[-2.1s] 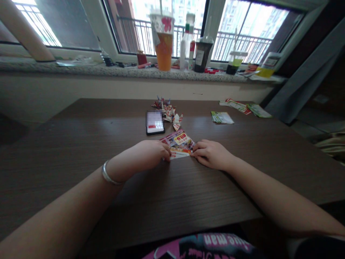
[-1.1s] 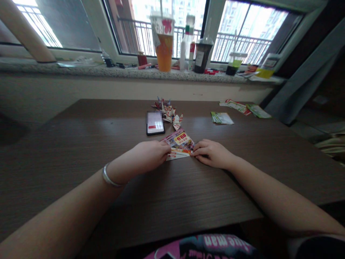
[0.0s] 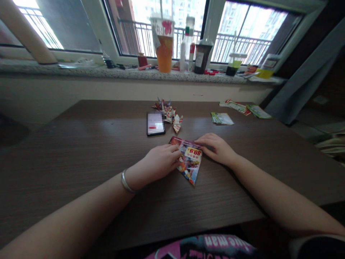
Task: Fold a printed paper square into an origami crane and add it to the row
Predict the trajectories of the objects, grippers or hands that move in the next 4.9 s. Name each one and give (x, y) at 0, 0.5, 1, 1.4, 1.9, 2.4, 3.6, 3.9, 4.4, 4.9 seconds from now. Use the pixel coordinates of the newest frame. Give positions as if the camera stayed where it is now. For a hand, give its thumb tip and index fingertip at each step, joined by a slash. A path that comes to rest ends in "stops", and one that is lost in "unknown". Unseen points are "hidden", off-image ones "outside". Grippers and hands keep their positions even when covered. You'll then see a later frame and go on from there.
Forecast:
colorful printed paper square: (188, 158) (186, 159) (187, 154) (189, 152) (190, 149) (190, 148) (194, 149) (194, 149) (197, 148) (202, 147)
left hand: (182, 163)/(180, 160) (178, 160)/(181, 161) (184, 178)/(184, 157) (183, 168)/(187, 153) (182, 159)/(182, 153) (180, 159)/(185, 153) (182, 173)/(191, 152) unknown
right hand: (201, 148)/(194, 144) (201, 150)/(193, 146) (200, 152)/(192, 148) (199, 156)/(192, 152) (198, 167)/(189, 154) (198, 169)/(190, 159) (199, 150)/(200, 151) (200, 150)/(202, 152) (204, 148)/(205, 149) (208, 147)/(210, 147)

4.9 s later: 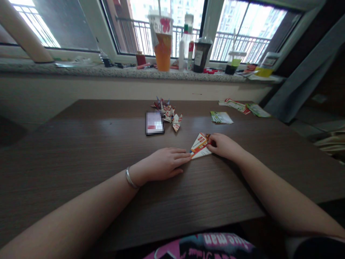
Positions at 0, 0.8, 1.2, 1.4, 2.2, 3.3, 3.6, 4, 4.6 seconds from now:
colorful printed paper square: (202, 146) (203, 144) (202, 144) (202, 144) (202, 144) (201, 144) (193, 144) (192, 144) (188, 146)
left hand: (182, 171)/(193, 160) (181, 167)/(191, 164) (182, 166)/(190, 162) (184, 168)/(192, 159) (184, 166)/(192, 160) (182, 165)/(191, 161) (183, 165)/(189, 163) (182, 166)/(187, 163) (185, 165)/(184, 166)
right hand: (208, 145)/(210, 146) (195, 154)/(197, 155) (194, 154)/(198, 154) (194, 154)/(198, 154) (193, 153)/(197, 153) (192, 154)/(195, 154) (194, 148)/(193, 139) (197, 145)/(196, 134) (197, 145)/(194, 140)

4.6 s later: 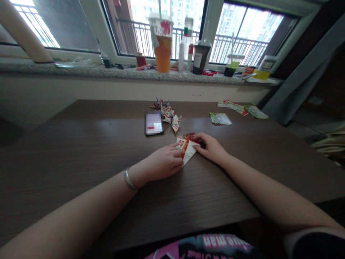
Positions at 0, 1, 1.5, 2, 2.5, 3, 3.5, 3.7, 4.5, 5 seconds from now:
left hand: (183, 166)/(182, 167) (182, 166)/(189, 154) (182, 165)/(183, 150) (183, 164)/(184, 149) (183, 163)/(183, 147) (183, 163)/(183, 147) (184, 163)/(183, 147) (184, 164)/(183, 148) (184, 166)/(183, 149) (178, 163)/(186, 155)
right hand: (195, 146)/(192, 141) (193, 149)/(190, 149) (190, 158)/(185, 157) (189, 160)/(184, 159) (189, 163)/(183, 161) (190, 163)/(185, 162) (194, 153)/(188, 151) (196, 148)/(191, 146) (195, 147)/(191, 139) (192, 157)/(187, 152)

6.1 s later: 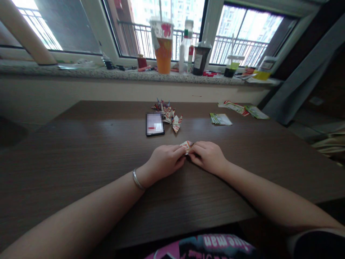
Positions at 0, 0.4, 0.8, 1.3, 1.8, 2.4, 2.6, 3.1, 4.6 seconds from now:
left hand: (183, 157)/(184, 155) (182, 157)/(182, 157) (178, 154)/(177, 156) (171, 149)/(171, 150) (167, 148)/(168, 149) (181, 154)/(178, 154) (180, 153)/(176, 154) (184, 156)/(180, 157) (177, 154)/(175, 154)
right hand: (190, 154)/(191, 155) (187, 157)/(188, 156) (191, 154)/(192, 155) (199, 147)/(199, 149) (204, 144)/(204, 145) (196, 149)/(196, 151) (195, 150)/(195, 151) (193, 154)/(192, 155) (199, 150)/(196, 147)

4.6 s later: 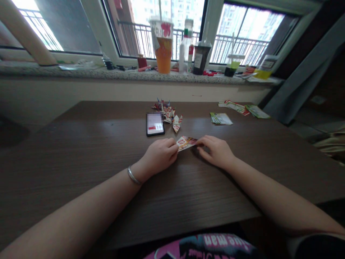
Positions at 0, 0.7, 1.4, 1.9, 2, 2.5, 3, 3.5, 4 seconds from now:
colorful printed paper square: (186, 143) (185, 147) (185, 154) (185, 154) (185, 155) (185, 155) (186, 155) (188, 157) (188, 158)
left hand: (177, 153)/(175, 153) (182, 164)/(183, 161) (182, 160)/(184, 142) (183, 161)/(184, 142) (183, 161)/(184, 142) (182, 162)/(182, 138) (178, 160)/(180, 139) (174, 142)/(178, 149) (179, 161)/(182, 159)
right hand: (199, 148)/(196, 146) (194, 153)/(193, 148) (194, 153)/(189, 141) (194, 153)/(186, 141) (194, 153)/(186, 142) (196, 147)/(191, 143) (196, 155)/(196, 155) (197, 159)/(193, 153) (197, 156)/(193, 153)

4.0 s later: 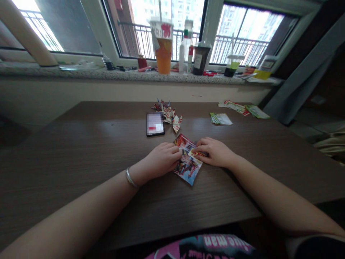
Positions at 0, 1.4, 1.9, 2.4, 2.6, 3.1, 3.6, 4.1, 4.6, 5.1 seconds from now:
colorful printed paper square: (187, 158) (185, 154) (184, 154) (185, 153) (185, 152) (184, 150) (184, 149) (185, 150) (186, 150) (187, 144)
left hand: (179, 162)/(181, 159) (187, 172)/(195, 164) (186, 172)/(194, 164) (185, 174)/(196, 167) (185, 178)/(197, 167) (186, 178)/(196, 165) (187, 178)/(195, 162) (186, 179)/(195, 162) (186, 179)/(196, 162) (185, 174)/(192, 152)
right hand: (196, 157)/(193, 153) (194, 153)/(195, 153) (195, 152)/(195, 153) (197, 149)/(197, 148) (198, 147)/(196, 147) (199, 146)/(196, 147) (198, 146)/(196, 147) (197, 149)/(194, 142) (194, 149)/(196, 151) (196, 147)/(194, 145)

